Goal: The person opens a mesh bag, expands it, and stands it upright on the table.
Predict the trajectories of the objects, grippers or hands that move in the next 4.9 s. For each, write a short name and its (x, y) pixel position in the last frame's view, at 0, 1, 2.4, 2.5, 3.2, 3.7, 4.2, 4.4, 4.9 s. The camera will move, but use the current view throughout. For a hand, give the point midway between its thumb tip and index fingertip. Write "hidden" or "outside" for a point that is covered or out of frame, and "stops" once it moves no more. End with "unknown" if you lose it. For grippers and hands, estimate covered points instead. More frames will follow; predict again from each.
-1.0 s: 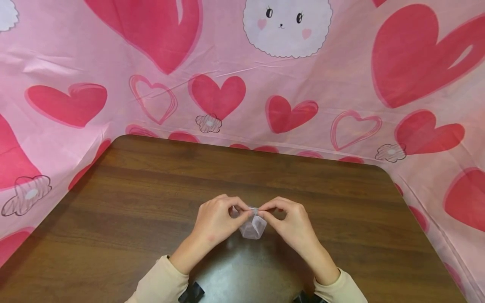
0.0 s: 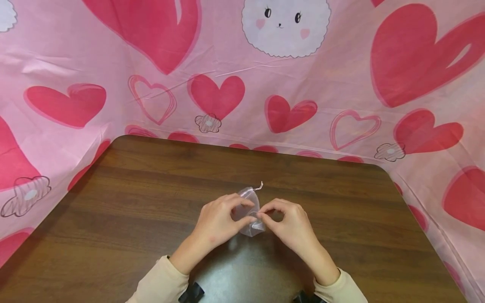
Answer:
small white mesh drawstring bag: (249, 214) (250, 218) (252, 223) (250, 223) (251, 219) (254, 223) (250, 220) (251, 218) (253, 214)
left hand: (254, 215) (247, 209) (252, 210) (250, 210) (249, 210) (256, 214) (248, 207) stops

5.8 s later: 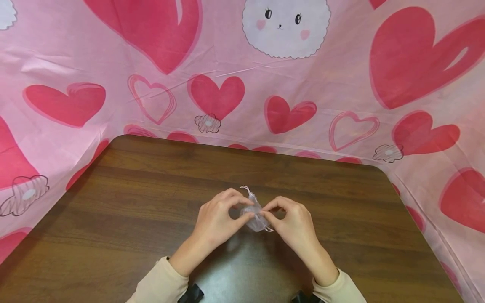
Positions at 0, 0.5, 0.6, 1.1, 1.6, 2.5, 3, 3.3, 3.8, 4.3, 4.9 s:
left hand: (254, 212) (246, 210) (244, 209) (248, 213) (252, 220) (243, 210) (251, 216) (253, 219) (245, 208) (249, 212) (248, 212)

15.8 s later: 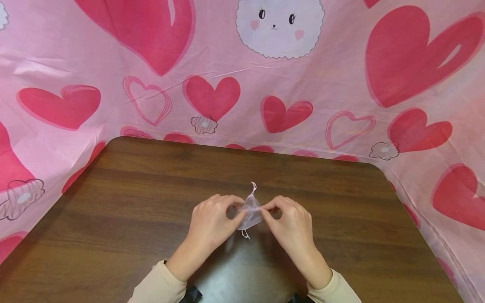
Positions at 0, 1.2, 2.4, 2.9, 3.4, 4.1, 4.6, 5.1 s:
small white mesh drawstring bag: (251, 213) (237, 205) (247, 209) (248, 206) (248, 202) (253, 201) (243, 200) (245, 198)
left hand: (245, 211) (230, 196) (242, 209) (243, 209) (236, 201) (242, 200) (230, 190) (230, 190)
right hand: (263, 211) (258, 208) (252, 208) (251, 211) (261, 207) stops

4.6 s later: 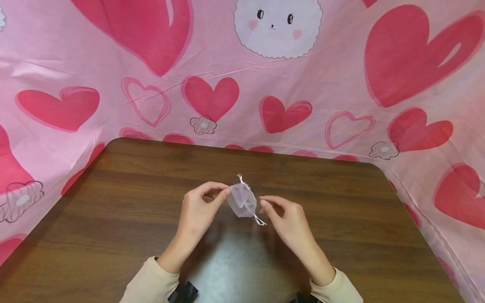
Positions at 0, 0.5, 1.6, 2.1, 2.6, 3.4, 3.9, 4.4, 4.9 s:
small white mesh drawstring bag: (242, 200) (244, 199) (247, 209) (243, 218) (245, 217) (244, 221) (244, 221) (245, 214) (246, 213)
left hand: (229, 191) (229, 191) (222, 191) (236, 203) (238, 205) (238, 210) (234, 212) (245, 207) (242, 203)
right hand: (261, 204) (260, 205) (262, 207) (257, 214) (255, 211) (253, 214) (255, 214) (250, 205) (255, 208)

